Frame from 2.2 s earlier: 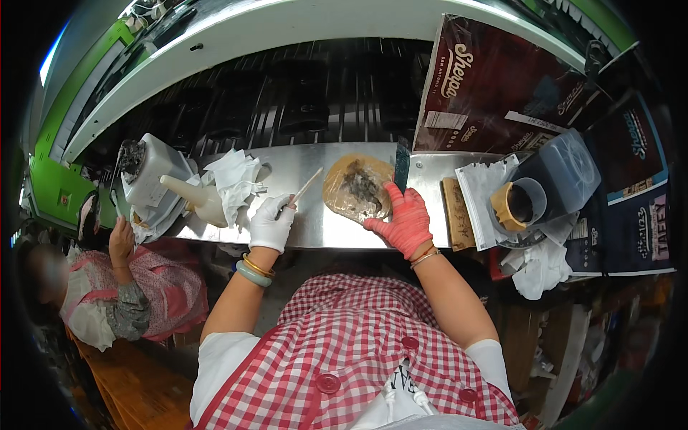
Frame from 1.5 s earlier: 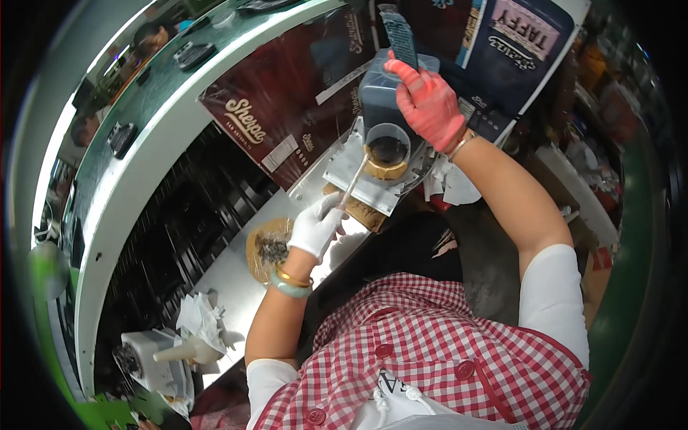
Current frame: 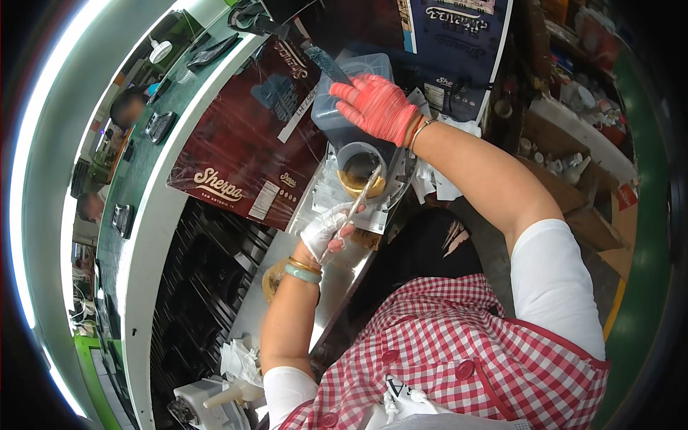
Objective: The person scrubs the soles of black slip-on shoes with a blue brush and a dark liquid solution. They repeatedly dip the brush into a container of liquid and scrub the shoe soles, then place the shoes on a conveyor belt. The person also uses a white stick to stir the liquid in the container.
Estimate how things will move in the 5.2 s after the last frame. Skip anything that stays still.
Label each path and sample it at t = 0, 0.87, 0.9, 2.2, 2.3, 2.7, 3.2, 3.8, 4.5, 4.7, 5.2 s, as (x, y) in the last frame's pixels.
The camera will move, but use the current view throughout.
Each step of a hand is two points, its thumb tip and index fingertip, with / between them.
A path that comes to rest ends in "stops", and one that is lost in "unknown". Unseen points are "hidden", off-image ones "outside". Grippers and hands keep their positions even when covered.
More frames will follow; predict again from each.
thin white stick: (351, 213) (376, 216) (375, 217) (390, 214) (393, 211) (383, 206) (388, 214) (367, 212) (336, 203) (332, 207) (359, 198)
left hand: (343, 212)/(359, 207) (374, 223)/(380, 218) (373, 222)/(380, 219) (386, 213)/(399, 205) (388, 210)/(404, 202) (387, 212)/(388, 203) (384, 216)/(399, 210) (370, 226)/(369, 220) (330, 220)/(326, 214) (330, 226)/(330, 224) (354, 215)/(360, 207)

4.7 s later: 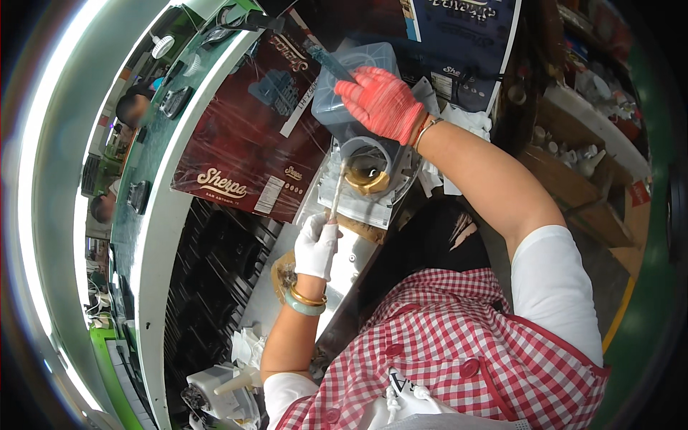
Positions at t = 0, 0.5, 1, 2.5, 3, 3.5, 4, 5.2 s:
thin white stick: (335, 202) (362, 194) (368, 190) (393, 195) (405, 189) (404, 186) (414, 179) (298, 223)
left hand: (333, 221)/(334, 218) (357, 212)/(364, 202) (364, 203)/(374, 195) (395, 209)/(404, 199) (410, 193)/(415, 185) (406, 185)/(416, 173) (412, 178)/(421, 176) (315, 226)/(317, 226)

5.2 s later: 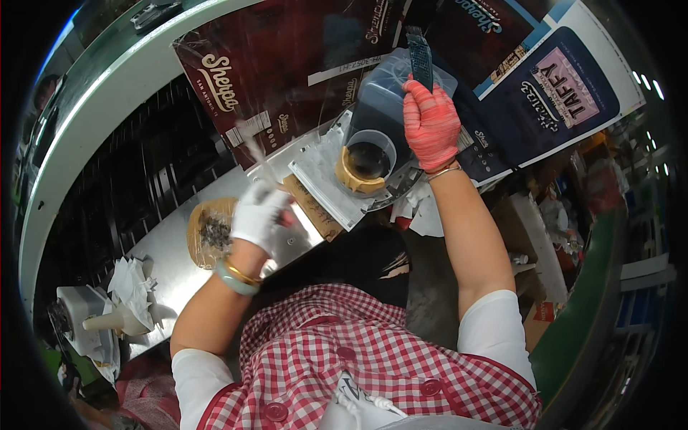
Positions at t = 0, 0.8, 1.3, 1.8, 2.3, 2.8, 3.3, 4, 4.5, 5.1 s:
thin white stick: (267, 174) (350, 173) (361, 171) (367, 169) (345, 187) (340, 178) (333, 172) (222, 241) (200, 265) (201, 276)
flat dark blue scraper blade: (420, 59) (422, 60) (422, 60) (423, 59) (422, 59) (428, 60) (431, 62) (435, 66) (251, 204) (237, 198)
left hand: (285, 188)/(283, 188) (331, 185)/(336, 180) (356, 178)/(360, 185) (363, 173)/(371, 173) (333, 201)/(341, 195) (325, 191)/(333, 178) (312, 190)/(319, 175) (217, 276)/(209, 261) (200, 287)/(199, 281) (196, 290)/(200, 288)
right hand: (408, 98)/(409, 86) (409, 98)/(409, 86) (410, 98)/(409, 87) (411, 97)/(410, 87) (411, 98)/(410, 87) (420, 101)/(415, 89) (420, 102)/(417, 91) (418, 107)/(413, 94) (273, 243)/(257, 232) (237, 268)/(238, 215)

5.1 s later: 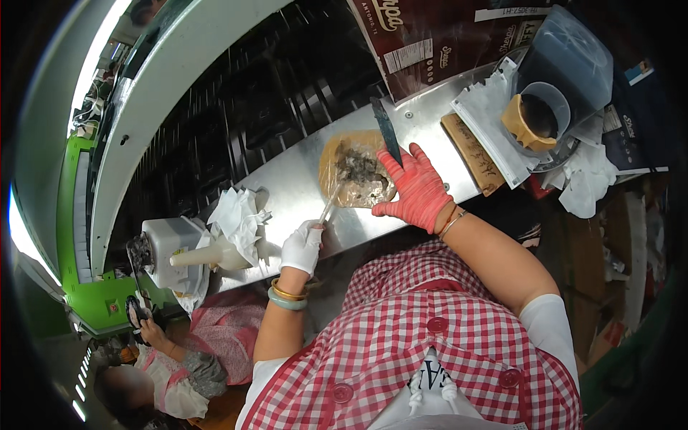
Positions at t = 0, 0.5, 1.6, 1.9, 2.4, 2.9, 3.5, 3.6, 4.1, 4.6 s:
thin white stick: (325, 213) (325, 216) (310, 237) (324, 224) (329, 220) (326, 224) (309, 211) (315, 207) (316, 213) (314, 223)
flat dark blue scraper blade: (386, 131) (383, 134) (377, 136) stops
left hand: (317, 228)/(321, 226) (315, 239)/(309, 240) (297, 254)/(302, 255) (312, 240)/(314, 238) (319, 231)/(315, 231) (315, 240)/(310, 242) (300, 219)/(293, 220) (304, 217)/(298, 220) (304, 224)/(295, 226) (304, 239)/(297, 239)

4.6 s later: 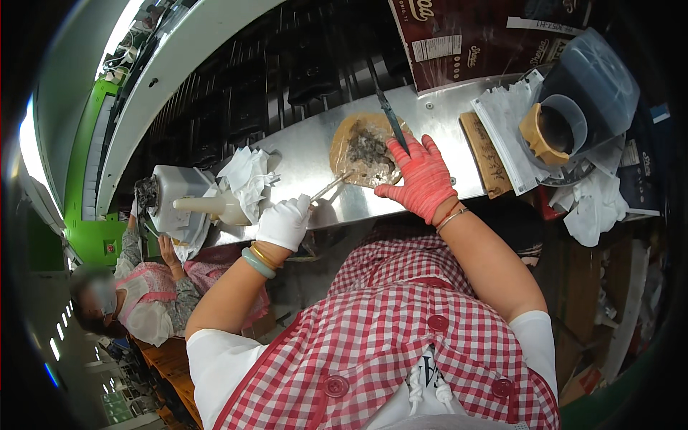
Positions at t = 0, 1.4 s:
thin white stick: (320, 193) (284, 165)
left hand: (308, 208)/(301, 206) (289, 195)/(282, 176)

